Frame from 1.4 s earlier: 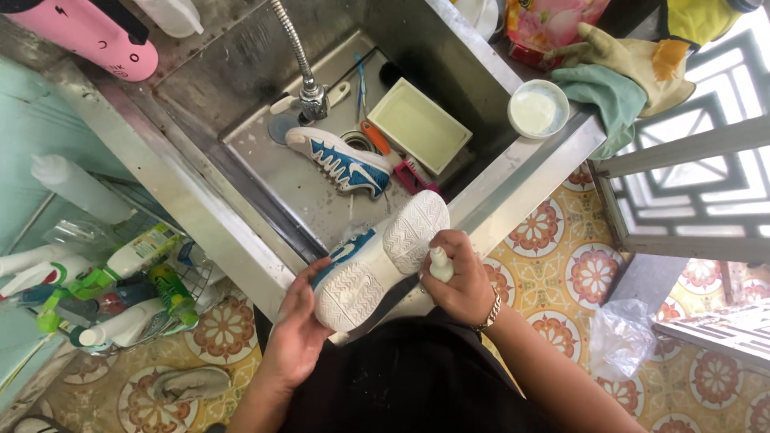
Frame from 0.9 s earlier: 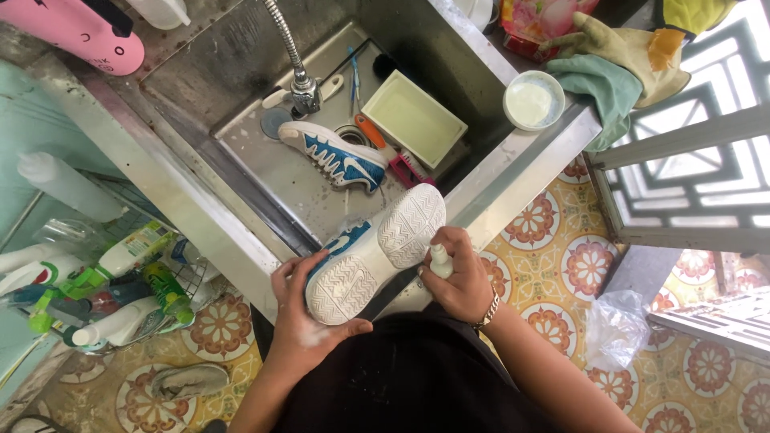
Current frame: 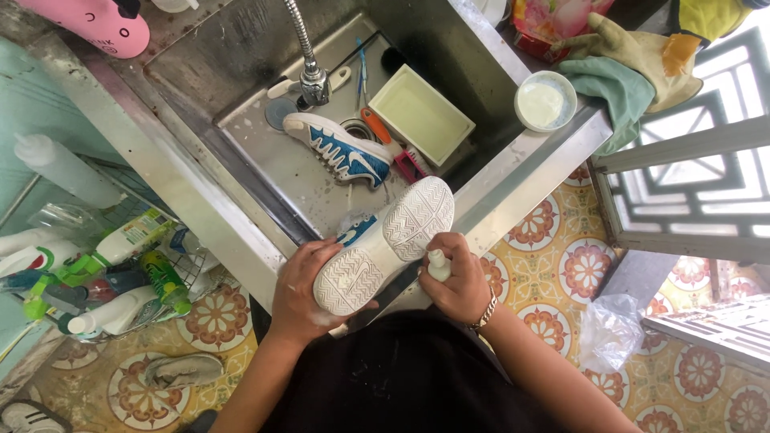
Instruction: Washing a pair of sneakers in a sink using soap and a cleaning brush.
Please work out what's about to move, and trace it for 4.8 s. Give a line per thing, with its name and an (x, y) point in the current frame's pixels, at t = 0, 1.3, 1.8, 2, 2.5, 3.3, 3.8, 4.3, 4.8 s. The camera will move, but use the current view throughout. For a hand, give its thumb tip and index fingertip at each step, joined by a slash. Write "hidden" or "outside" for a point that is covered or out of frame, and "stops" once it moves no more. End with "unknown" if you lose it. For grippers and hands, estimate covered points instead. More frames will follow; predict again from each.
blue and white sneaker: (383, 247) (300, 222) (300, 234) (305, 234) (315, 244) (382, 265) (397, 266) (387, 267) (383, 272)
pink scrub brush: (409, 165) (402, 168) (400, 185) (403, 159) (445, 121) (582, 106) (454, 246) (406, 272) (420, 236)
small pump spray bottle: (438, 265) hidden hidden hidden hidden (318, 225) stops
left hand: (375, 307)/(337, 246) (305, 275)/(254, 239) (305, 287)/(255, 249) (309, 290)/(259, 253) (317, 295)/(265, 254) (366, 311)/(333, 249) (394, 321)/(367, 260) (381, 320)/(352, 273) (379, 322)/(350, 276)
right hand: (423, 271)/(436, 242) (391, 180)/(414, 168) (389, 190)/(398, 165) (383, 182)/(391, 162) (437, 138)/(459, 105) (562, 129)/(583, 102) (443, 259)/(456, 229) (415, 274)/(415, 252) (403, 272)/(407, 247)

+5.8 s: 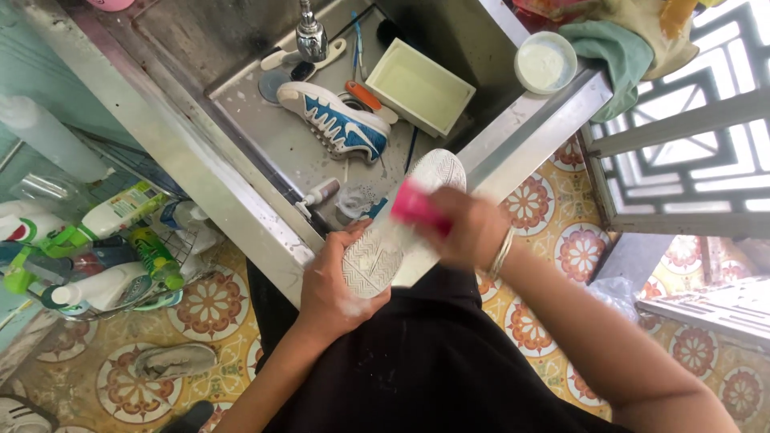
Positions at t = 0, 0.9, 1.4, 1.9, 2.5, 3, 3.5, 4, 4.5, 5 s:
blue and white sneaker: (392, 229) (396, 233) (400, 223) (408, 218) (403, 223) (399, 225) (399, 205) stops
pink scrub brush: (420, 209) (417, 194) (465, 162) (459, 214) (471, 189) (465, 175) (425, 201) (394, 250) (389, 276) (408, 246)
left hand: (387, 279)/(358, 235) (387, 291)/(363, 240) (388, 285)/(362, 235) (394, 279)/(364, 234) (393, 283)/(363, 239) (389, 284)/(359, 239) (394, 267)/(360, 213) stops
right hand: (421, 215)/(424, 191) (423, 195)/(419, 164) (446, 198)/(452, 178) (454, 222)/(461, 208) (462, 194)/(473, 176) (453, 196)/(461, 175) (403, 238)/(404, 222) (395, 257)/(400, 235) (398, 271)/(399, 255) (399, 267)/(406, 248)

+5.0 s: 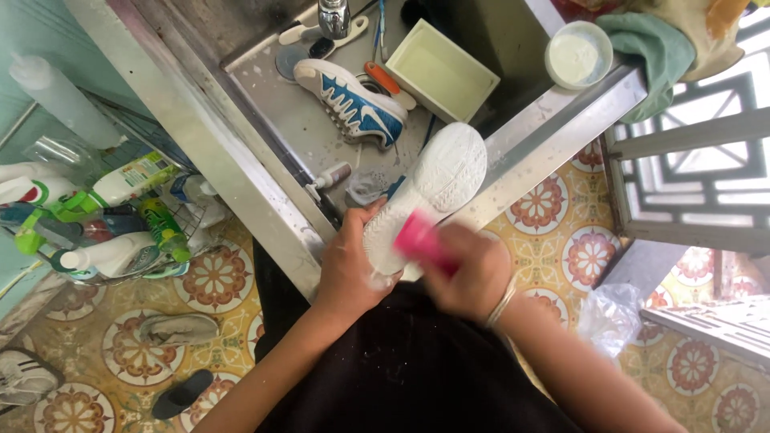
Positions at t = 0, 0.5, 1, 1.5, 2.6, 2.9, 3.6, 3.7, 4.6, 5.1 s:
blue and white sneaker: (421, 200) (418, 194) (383, 202) (357, 204) (349, 208) (344, 229) (421, 236) (418, 235) (356, 227) (344, 227)
pink scrub brush: (425, 243) (458, 222) (431, 230) (387, 279) (376, 277) (433, 202) (525, 200) (523, 203) (462, 212) (399, 243)
left hand: (405, 263)/(375, 208) (402, 263)/(373, 198) (379, 270)/(349, 198) (369, 276)/(345, 206) (362, 278)/(332, 210) (345, 302)/(318, 228) (368, 284)/(353, 206) (389, 279)/(356, 199) (352, 281)/(314, 282) (363, 276)/(340, 235)
right hand: (414, 264)/(422, 245) (445, 235)/(461, 211) (415, 250)/(430, 229) (388, 282)/(388, 259) (376, 286)/(373, 264) (426, 220)/(435, 208) (515, 234)/(502, 176) (498, 242)/(504, 165) (447, 232)/(456, 179) (388, 263)/(397, 230)

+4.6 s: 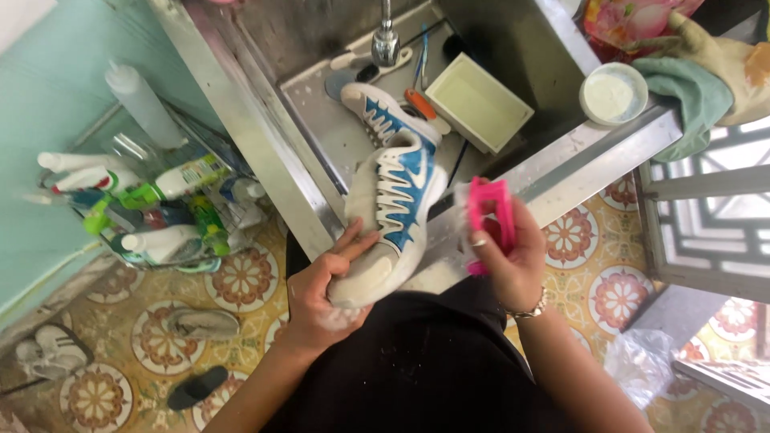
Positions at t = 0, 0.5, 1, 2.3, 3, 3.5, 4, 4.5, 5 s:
blue and white sneaker: (389, 226) (375, 227) (386, 201) (366, 231) (381, 240) (420, 240) (452, 235) (394, 232) (351, 235)
pink scrub brush: (487, 223) (426, 246) (417, 273) (456, 216) (444, 243) (497, 231) (545, 218) (490, 215) (400, 186)
left hand: (381, 276)/(347, 271) (389, 275)/(371, 234) (407, 266)/(392, 207) (333, 302)/(320, 274) (407, 297)/(379, 255) (442, 295)/(417, 217) (421, 246)/(425, 217) (411, 274)/(408, 250) (351, 257)/(326, 215)
right hand: (472, 239)/(483, 192) (414, 264)/(425, 235) (412, 286)/(421, 255) (443, 228)/(459, 202) (410, 289)/(433, 206) (461, 264)/(483, 201) (509, 250)/(520, 197) (460, 243)/(481, 202) (402, 201)/(412, 183)

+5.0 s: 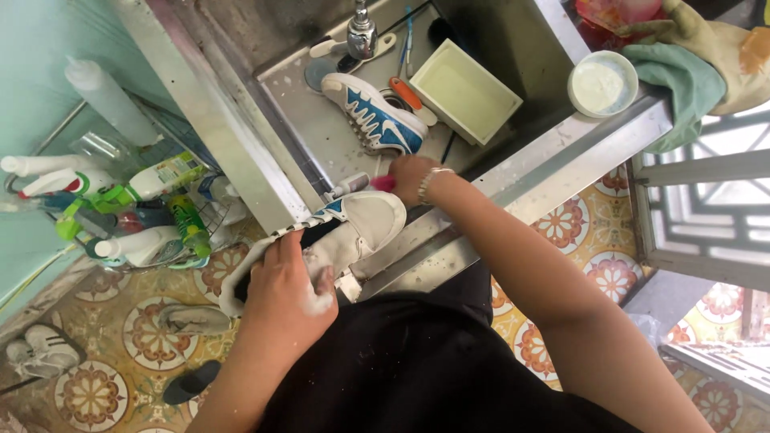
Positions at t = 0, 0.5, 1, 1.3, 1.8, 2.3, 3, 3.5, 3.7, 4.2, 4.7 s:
blue and white sneaker: (327, 244) (333, 232) (344, 228) (357, 228) (348, 232) (352, 241) (354, 240) (353, 238) (354, 239) (354, 246) (356, 240)
pink scrub brush: (384, 183) (395, 178) (419, 186) (436, 184) (458, 185) (459, 182) (468, 175) (456, 208) (471, 195) (465, 207) (468, 206)
left hand: (328, 267)/(299, 224) (288, 246)/(328, 250) (262, 215)/(343, 202) (293, 218)/(363, 223) (411, 262)/(405, 221) (419, 266)/(405, 235) (420, 266)/(404, 231) (420, 265)/(410, 228) (417, 270)/(408, 232) (415, 275)/(408, 246) (393, 272)/(398, 255)
right hand: (386, 199)/(396, 178) (397, 190)/(409, 181) (414, 195)/(415, 170) (424, 199)/(429, 174) (444, 198)/(467, 167) (426, 202)/(472, 168) (438, 194)/(470, 164) (440, 221)/(462, 201) (452, 211)/(471, 198) (449, 219)/(466, 203) (449, 216)/(471, 198)

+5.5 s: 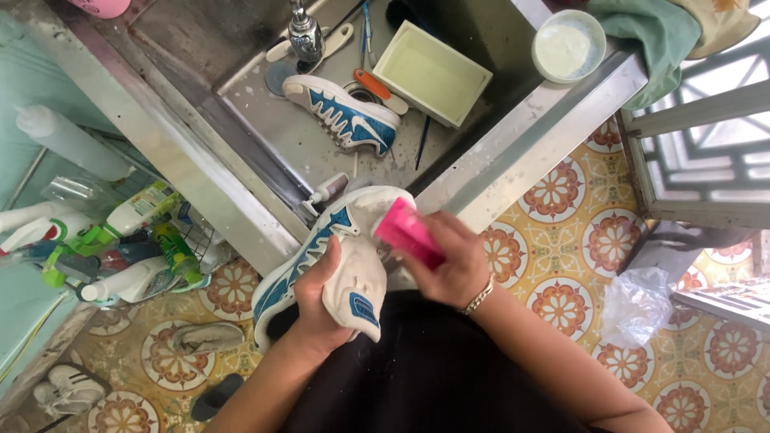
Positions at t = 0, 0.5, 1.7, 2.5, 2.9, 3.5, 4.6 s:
blue and white sneaker: (334, 262) (334, 260) (336, 256) (337, 242) (324, 237) (314, 227) (308, 229)
pink scrub brush: (408, 235) (426, 216) (411, 232) (429, 221) (395, 228) (396, 173) (385, 186)
left hand: (325, 241)/(368, 241) (304, 235)/(361, 233) (287, 226)/(356, 224) (246, 232)/(345, 217) (223, 234)/(334, 206) (213, 231)/(328, 192) (206, 230)/(328, 193)
right hand: (404, 245)/(419, 217) (412, 235)/(427, 213) (405, 243)/(415, 216) (416, 236)/(442, 210) (385, 232)/(405, 208) (375, 200)/(396, 178) (370, 209)/(388, 184)

